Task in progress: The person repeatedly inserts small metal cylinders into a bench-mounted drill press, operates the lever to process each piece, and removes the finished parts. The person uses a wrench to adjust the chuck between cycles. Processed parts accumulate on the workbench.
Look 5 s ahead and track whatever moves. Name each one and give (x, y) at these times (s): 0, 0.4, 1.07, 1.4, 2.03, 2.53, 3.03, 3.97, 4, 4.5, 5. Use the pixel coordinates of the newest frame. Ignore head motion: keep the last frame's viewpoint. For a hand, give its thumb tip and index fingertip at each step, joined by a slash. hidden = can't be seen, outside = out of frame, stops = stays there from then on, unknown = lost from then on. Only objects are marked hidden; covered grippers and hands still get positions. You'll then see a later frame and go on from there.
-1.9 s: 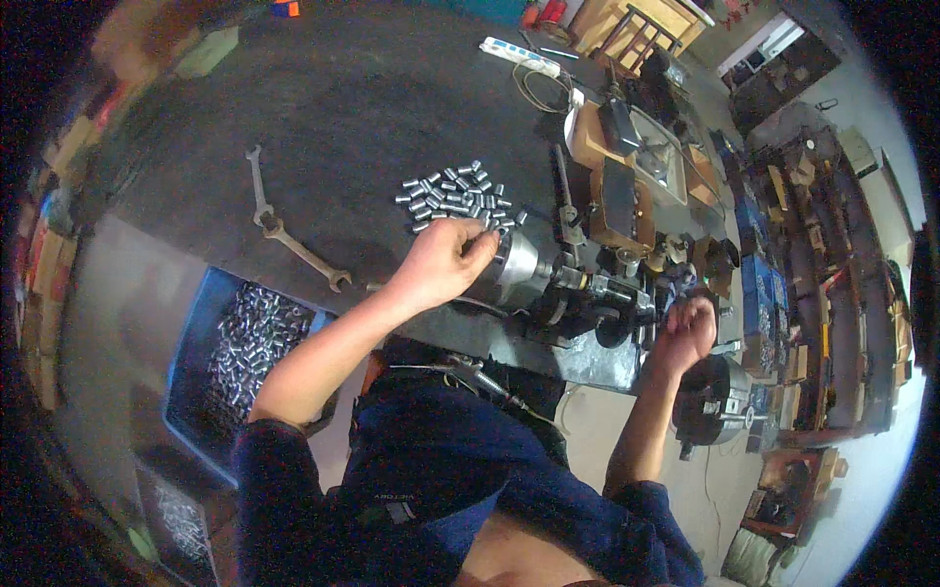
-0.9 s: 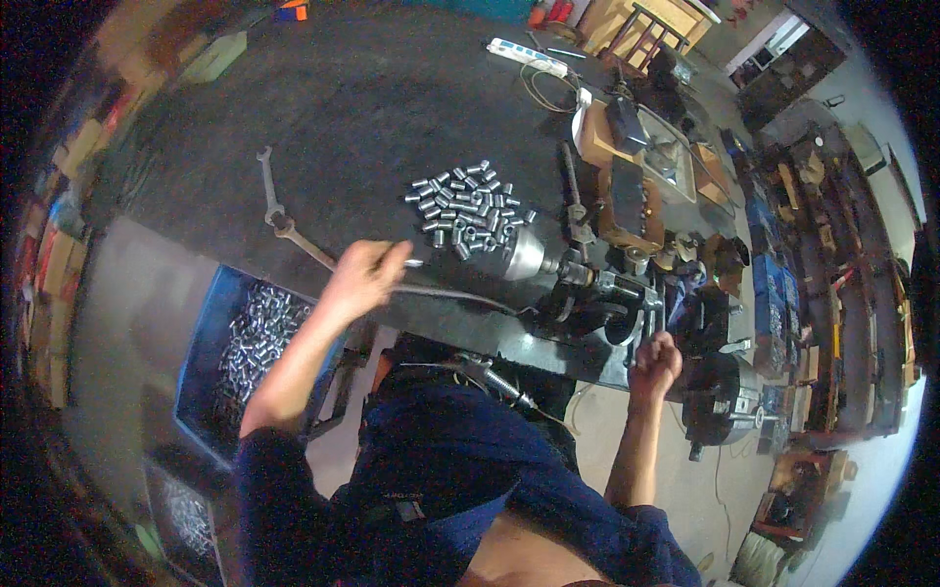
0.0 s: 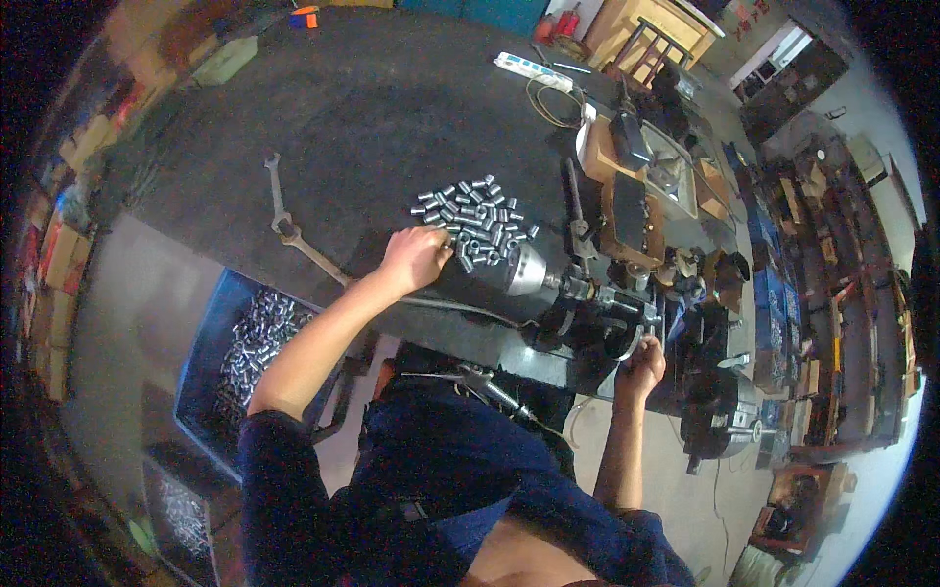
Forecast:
metal crank handle: (648, 330) (649, 332) (655, 340) (656, 337) (660, 302) (672, 320) (653, 342) (655, 305) (654, 304) (649, 332) (652, 332)
small metal cylinder: (448, 242) (461, 253) (504, 260) (503, 263) hidden hidden hidden (291, 336) (291, 336) hidden hidden
small metal cylinder: hidden hidden hidden hidden hidden hidden hidden hidden hidden (424, 202) (502, 262)
left hand: (446, 253)/(442, 248) (464, 262)/(457, 258) (501, 264)/(507, 257) (503, 250)/(500, 269) (504, 251)/(496, 268) (506, 252)/(489, 269) (501, 253)/(483, 272) (304, 321)/(296, 327) (299, 326)/(292, 327) (407, 219)/(413, 206) (496, 264)/(499, 256)
right hand: (661, 342)/(644, 344) (655, 341)/(644, 343) (685, 354)/(670, 357) (692, 347)/(676, 353) (676, 277)/(666, 274) (712, 320)/(693, 333) (677, 356)/(663, 362) (668, 292)/(657, 289) (677, 287)/(665, 283) (658, 350)/(647, 351) (657, 346)/(647, 348)

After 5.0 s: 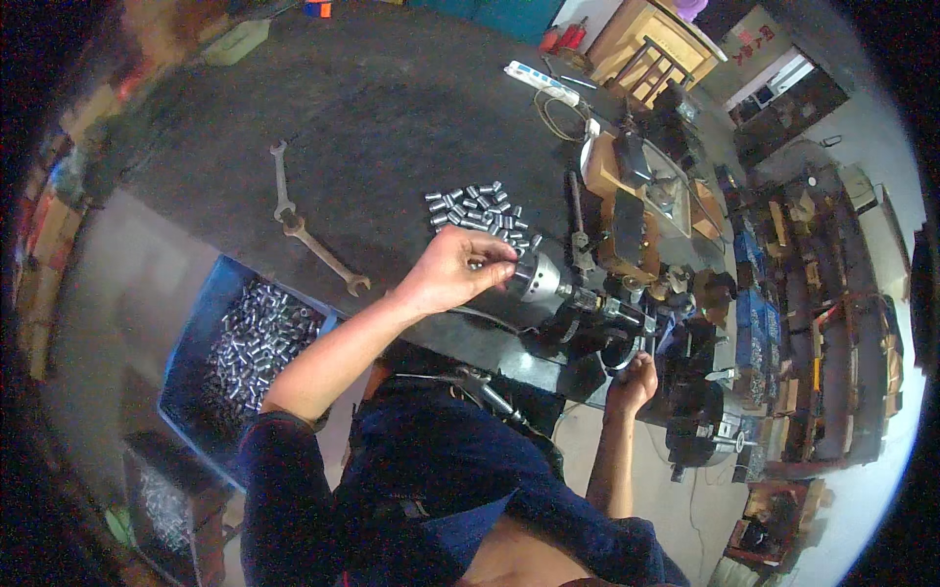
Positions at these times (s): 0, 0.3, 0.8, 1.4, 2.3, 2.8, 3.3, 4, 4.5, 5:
metal crank handle: (645, 343) (648, 351) (648, 350) (644, 320) (650, 350) (663, 324) (644, 320) (640, 333) stops
small metal cylinder: (515, 267) (516, 265) (519, 267) hidden hidden (509, 264) (436, 278) hidden hidden hidden
small metal cylinder: hidden hidden hidden hidden hidden hidden hidden (435, 188) (420, 199) (516, 267)
left hand: (510, 269)/(512, 261) (513, 266)/(518, 259) (516, 269)/(518, 264) (518, 255)/(503, 272) (519, 256)/(496, 276) (513, 251)/(488, 279) (430, 260)/(412, 291) (430, 191)/(433, 188) (425, 204)/(419, 200) (511, 268)/(513, 261)
right hand: (648, 357)/(639, 358) (665, 370)/(652, 369) (670, 363)/(657, 366) (652, 311)/(643, 314) (677, 363)/(663, 366) (693, 319)/(684, 316) (646, 299)/(638, 300) (644, 341)/(634, 340) (641, 347)/(632, 348) (648, 354)/(636, 352)

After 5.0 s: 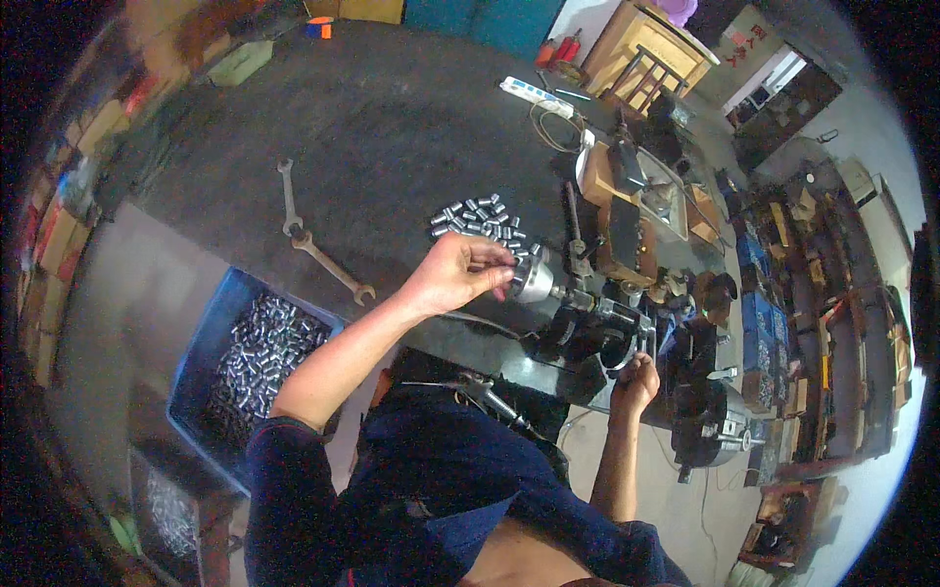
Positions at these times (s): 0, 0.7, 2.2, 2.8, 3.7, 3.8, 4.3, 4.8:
metal crank handle: (643, 342) (663, 322) (652, 324) (654, 326) (642, 349) (642, 350) (648, 354) (650, 352)
silver conical chuck: (535, 280) (514, 274) (502, 272) (523, 286) (534, 288) stops
small metal cylinder: (514, 273) (486, 260) hidden (335, 310) hidden hidden hidden hidden
small metal cylinder: hidden hidden hidden hidden (451, 255) (476, 256) (517, 273) (518, 275)
left hand: (509, 273)/(512, 267) (485, 273)/(491, 255) (488, 244)/(469, 276) (332, 301)/(319, 311) (452, 263)/(444, 260) (477, 267)/(475, 259) (513, 272)/(516, 268) (517, 266)/(517, 275)
right hand: (650, 358)/(638, 356) (673, 315)/(664, 315) (668, 320)/(666, 316) (684, 309)/(674, 304) (652, 361)/(640, 365) (653, 362)/(640, 365) (668, 369)/(656, 373) (673, 364)/(657, 371)

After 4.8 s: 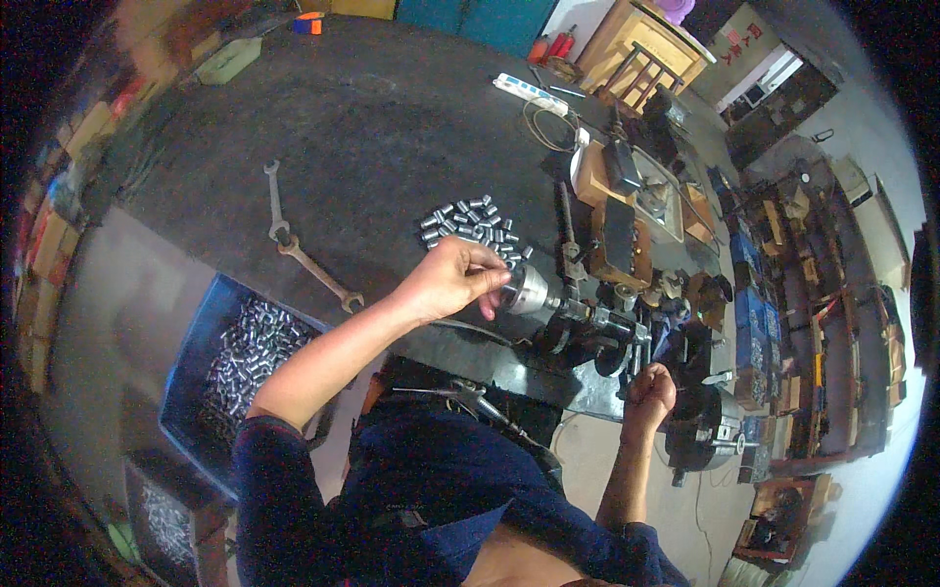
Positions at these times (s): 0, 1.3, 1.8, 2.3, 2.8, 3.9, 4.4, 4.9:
metal crank handle: (643, 357) (674, 346) (663, 349) (661, 346) (661, 329) (640, 326) (659, 351) (663, 332)
left hand: (507, 274)/(507, 283) (492, 274)/(494, 276) (498, 279)/(496, 284) (503, 276)/(503, 286) (504, 278)/(505, 286) (505, 270)/(486, 287) stops
right hand: (667, 368)/(650, 376) (664, 365)/(653, 365) (682, 359)/(663, 367) (690, 348)/(673, 357) (694, 316)/(683, 317) (638, 312)/(630, 312) (682, 356)/(668, 364) (691, 314)/(678, 318)

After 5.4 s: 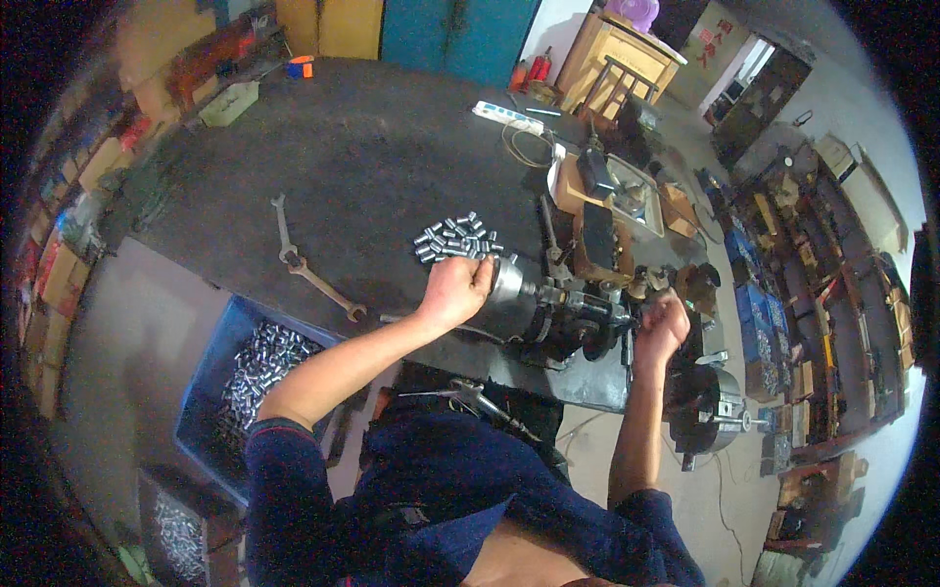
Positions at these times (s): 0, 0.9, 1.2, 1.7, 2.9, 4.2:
metal air blow gun: (468, 396) (468, 396) (468, 398) (509, 421) (480, 399) (370, 360)
metal crank handle: (642, 311) (629, 349) (625, 341) (625, 341) (625, 341) (635, 344)
small metal cylinder: hidden (448, 283) (418, 356) (379, 386) (391, 396) hidden
left hand: (492, 261)/(475, 284) (445, 276)/(440, 300) (407, 353)/(414, 345) (368, 382)/(382, 385) (385, 385)/(393, 398) (392, 384)/(383, 372)
right hand: (672, 299)/(663, 308) (641, 384)/(638, 371) (511, 418)/(506, 397) (521, 436)/(516, 420) (498, 412)/(502, 405) (627, 370)/(619, 359)

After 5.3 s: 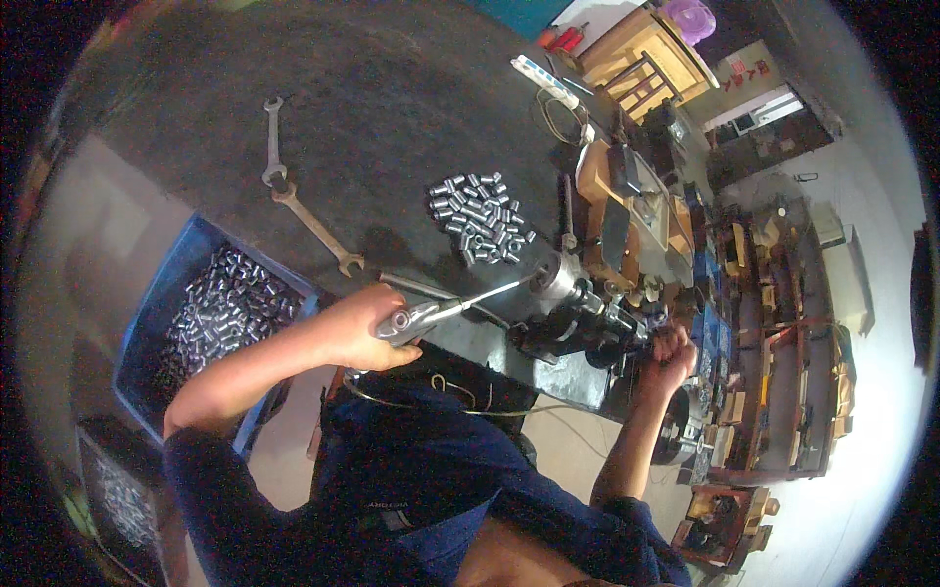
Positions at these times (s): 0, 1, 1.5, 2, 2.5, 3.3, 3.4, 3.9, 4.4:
metal air blow gun: (414, 320) (401, 276) (506, 397) (447, 377) (454, 390) (523, 399) (548, 392) (600, 224) (595, 227)
metal crank handle: (656, 338) (635, 354) stops
small metal cylinder: hidden hidden hidden hidden (467, 241) (394, 353) stops
left hand: (419, 355)/(410, 335) (448, 317)/(438, 296) (393, 355)/(397, 348) (449, 297)/(448, 282) (458, 254)/(459, 240) (395, 340)/(390, 355) stops
right hand: (686, 338)/(672, 330) (593, 398)/(592, 357) (506, 419)/(506, 409) (468, 407)/(465, 394) (478, 419)/(471, 410) (534, 417)/(539, 410) (559, 415)/(564, 405) (628, 264)/(625, 253) (618, 271)/(616, 264)

